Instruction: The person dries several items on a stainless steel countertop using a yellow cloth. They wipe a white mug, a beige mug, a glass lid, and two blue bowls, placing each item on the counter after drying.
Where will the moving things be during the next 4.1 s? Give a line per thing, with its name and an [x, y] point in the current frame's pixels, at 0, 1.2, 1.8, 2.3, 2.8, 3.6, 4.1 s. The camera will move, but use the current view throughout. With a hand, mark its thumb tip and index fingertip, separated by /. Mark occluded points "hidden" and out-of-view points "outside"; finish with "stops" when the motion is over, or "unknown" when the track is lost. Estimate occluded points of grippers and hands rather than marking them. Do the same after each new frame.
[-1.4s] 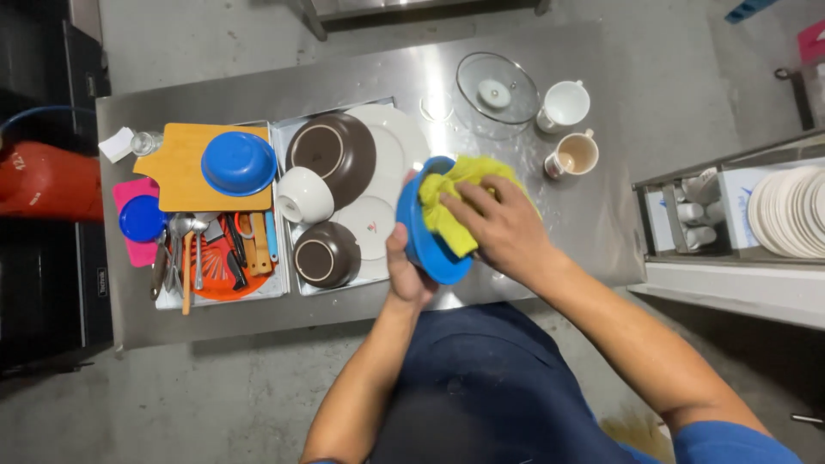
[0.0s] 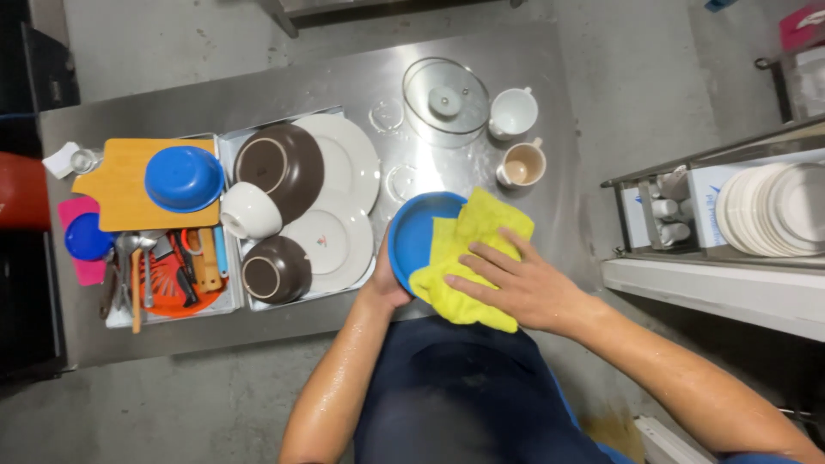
yellow cloth: [472, 262] [549, 47] [543, 66] [610, 17] [587, 221] [542, 343] [420, 260]
blue plastic bowl: [432, 242] [531, 29] [525, 44] [531, 59] stops
blue plastic bowl: [183, 179] [183, 179] [183, 179] [183, 179] [183, 179] [201, 165] [253, 193]
white mug: [513, 113] [503, 108] [505, 125] [512, 135] stops
left hand: [397, 214]/[445, 214] [522, 147]/[522, 111] [517, 137]/[516, 135] [480, 190]/[481, 172] [234, 222]/[219, 224] [217, 182]/[157, 130] [210, 205]/[207, 173]
right hand: [491, 292]/[447, 276] [543, 66]/[532, 54] [543, 96]/[523, 73] [639, 29]/[643, 15] [708, 221]/[648, 168] [581, 344]/[574, 295] [456, 247]/[432, 211]

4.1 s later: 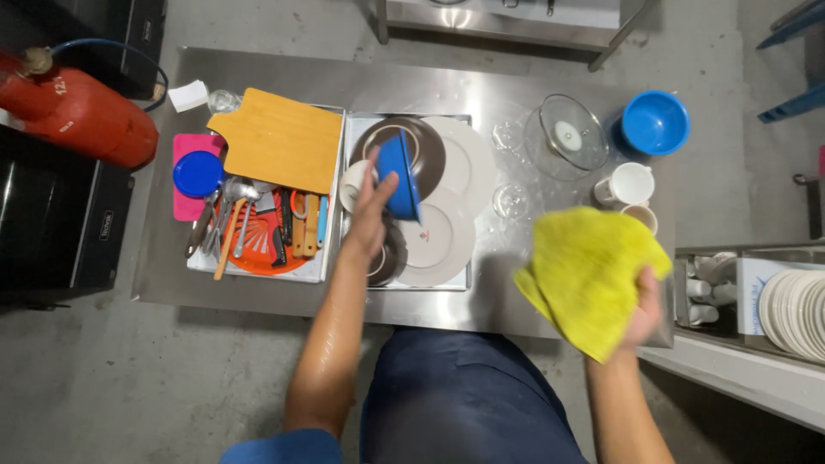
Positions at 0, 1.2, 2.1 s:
yellow cloth: [590, 273] [490, 269] [568, 235]
blue plastic bowl: [397, 177] [502, 226] [503, 259]
left hand: [394, 177]/[376, 147] [458, 233]/[494, 222] [448, 237]/[471, 223]
right hand: [648, 267]/[611, 230] [491, 297]/[490, 262] [557, 241]/[548, 214]

